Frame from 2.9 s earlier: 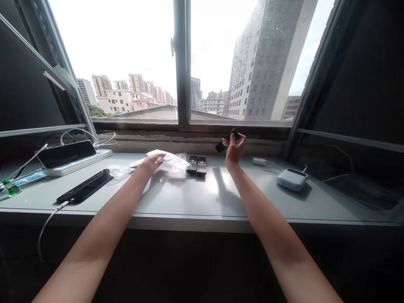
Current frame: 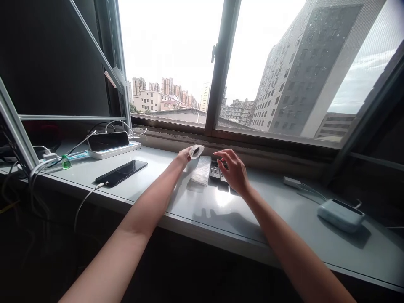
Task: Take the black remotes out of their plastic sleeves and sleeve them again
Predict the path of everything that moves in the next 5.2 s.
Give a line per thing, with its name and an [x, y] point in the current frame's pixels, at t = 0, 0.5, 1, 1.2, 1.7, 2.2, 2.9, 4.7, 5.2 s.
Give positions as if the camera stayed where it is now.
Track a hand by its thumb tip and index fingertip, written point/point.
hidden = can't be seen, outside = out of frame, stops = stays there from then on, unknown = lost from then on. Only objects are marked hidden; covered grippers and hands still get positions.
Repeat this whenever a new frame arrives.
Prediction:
black remote control: [196, 152] [202, 157] [214, 153] [216, 154] [221, 155] [220, 156] [215, 152] [208, 158] [242, 157]
clear plastic sleeve: [196, 151] [203, 158] [214, 154] [216, 154] [221, 154] [219, 155] [215, 150] [204, 155] [206, 155]
left hand: [194, 146]/[194, 147] [200, 152]/[199, 153] [206, 147]/[208, 148] [210, 148]/[211, 149] [215, 149]/[216, 150] [215, 151]/[214, 149] [209, 148]/[212, 148] [188, 151]/[190, 146] [195, 142]/[200, 144]
right hand: [220, 160]/[214, 156] [216, 161]/[214, 163] [222, 160]/[217, 161] [222, 158]/[220, 160] [225, 156]/[229, 165] [226, 157]/[221, 156] [224, 159]/[216, 156] [213, 166]/[212, 167] [250, 148]/[245, 147]

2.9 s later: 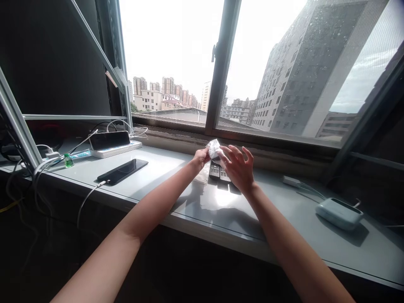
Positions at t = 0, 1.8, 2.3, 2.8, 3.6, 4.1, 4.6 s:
black remote control: [215, 151] [203, 156] [226, 154] [227, 149] [260, 165] [253, 170] [246, 176]
clear plastic sleeve: [214, 149] [200, 153] [202, 154] [196, 149] [202, 164] stops
left hand: [209, 147]/[213, 147] [188, 150]/[191, 146] [195, 141]/[200, 143] [198, 149]/[199, 148] [204, 160]/[201, 150] [207, 158]/[204, 155] unknown
right hand: [223, 158]/[216, 155] [213, 165]/[212, 166] [249, 147]/[244, 147] [249, 145]/[245, 144] [269, 158]/[264, 159] unknown

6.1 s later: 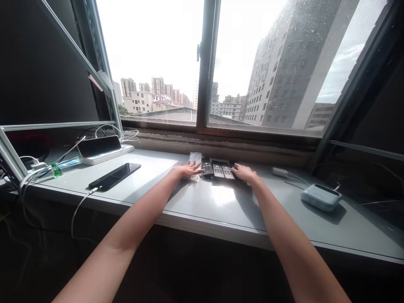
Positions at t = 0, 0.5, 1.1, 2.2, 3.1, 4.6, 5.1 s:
black remote control: [235, 169] [236, 171] [238, 171] [237, 169] [225, 148] [199, 157] [199, 162]
clear plastic sleeve: [194, 165] [194, 166] [193, 167] [194, 166] [168, 146] hidden [169, 153]
left hand: [204, 170]/[200, 163] [201, 163]/[200, 161] [181, 163]/[181, 164] [192, 166]/[187, 168] [166, 147]/[166, 145] unknown
right hand: [232, 167]/[235, 163] [232, 166]/[235, 165] [246, 172]/[243, 171] [236, 172]/[240, 171] [230, 159]/[233, 150] [210, 164]/[205, 152] [211, 169]/[203, 158]

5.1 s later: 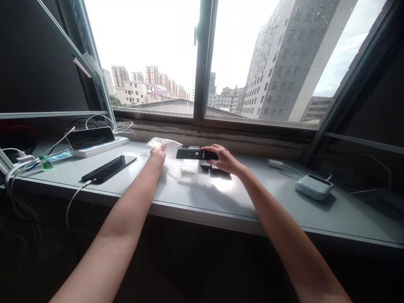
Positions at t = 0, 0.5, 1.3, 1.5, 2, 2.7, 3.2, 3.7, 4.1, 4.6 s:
black remote control: [196, 154] [197, 151] [202, 144] [202, 142] [198, 140] [197, 143] [188, 151] [197, 143] [186, 147] [193, 141]
clear plastic sleeve: [165, 146] [167, 140] [180, 133] [187, 132] [183, 131] [183, 127] [172, 135] [194, 135] [183, 143] [192, 138]
left hand: [161, 144]/[158, 141] [164, 135]/[167, 134] [193, 132]/[195, 129] [200, 133]/[204, 133] [182, 122]/[194, 126] [193, 129]/[201, 129] [168, 128]/[177, 129] [192, 127]/[203, 130] [172, 127]/[183, 126] [186, 126]/[198, 128]
right hand: [208, 161]/[200, 150] [208, 158]/[202, 146] [206, 153]/[208, 133] [206, 153]/[207, 134] [204, 152]/[204, 140] [199, 154]/[203, 145] [192, 171]/[190, 147] [196, 157]/[200, 139] [192, 162]/[192, 150] [202, 157]/[196, 144]

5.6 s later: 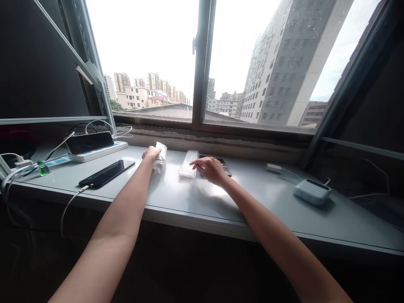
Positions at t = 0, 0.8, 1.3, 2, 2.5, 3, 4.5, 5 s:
black remote control: [225, 168] [225, 168] [225, 168] [225, 168] [222, 168] [221, 168] [184, 162] [187, 159]
clear plastic sleeve: [188, 164] [184, 164] [196, 150] [186, 143] [180, 145] [164, 142] hidden [167, 140]
left hand: [162, 144]/[159, 145] [162, 160]/[162, 157] [196, 141]/[198, 158] [180, 132]/[187, 136] [176, 135]/[185, 136] [160, 136]/[170, 135] unknown
right hand: [198, 166]/[189, 166] [191, 170]/[190, 175] [207, 152]/[212, 155] [204, 158]/[205, 160] [198, 160]/[200, 157] [218, 166]/[217, 164] [196, 169]/[188, 161] [195, 167]/[191, 156]

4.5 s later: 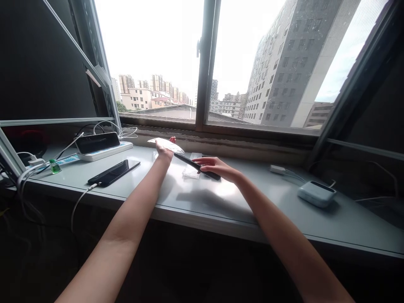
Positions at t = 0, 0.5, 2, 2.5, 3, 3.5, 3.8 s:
black remote control: [189, 162] [192, 159] [200, 147] [188, 153] [198, 148] [201, 153] [187, 150]
clear plastic sleeve: hidden [171, 140] [199, 143] [185, 149] [196, 146] [201, 153] [187, 150]
right hand: [200, 169]/[192, 162] [198, 167]/[194, 156] [198, 159]/[200, 147] [193, 174]/[194, 149] [203, 162]/[199, 150] [210, 160]/[202, 152] [194, 170]/[188, 171]

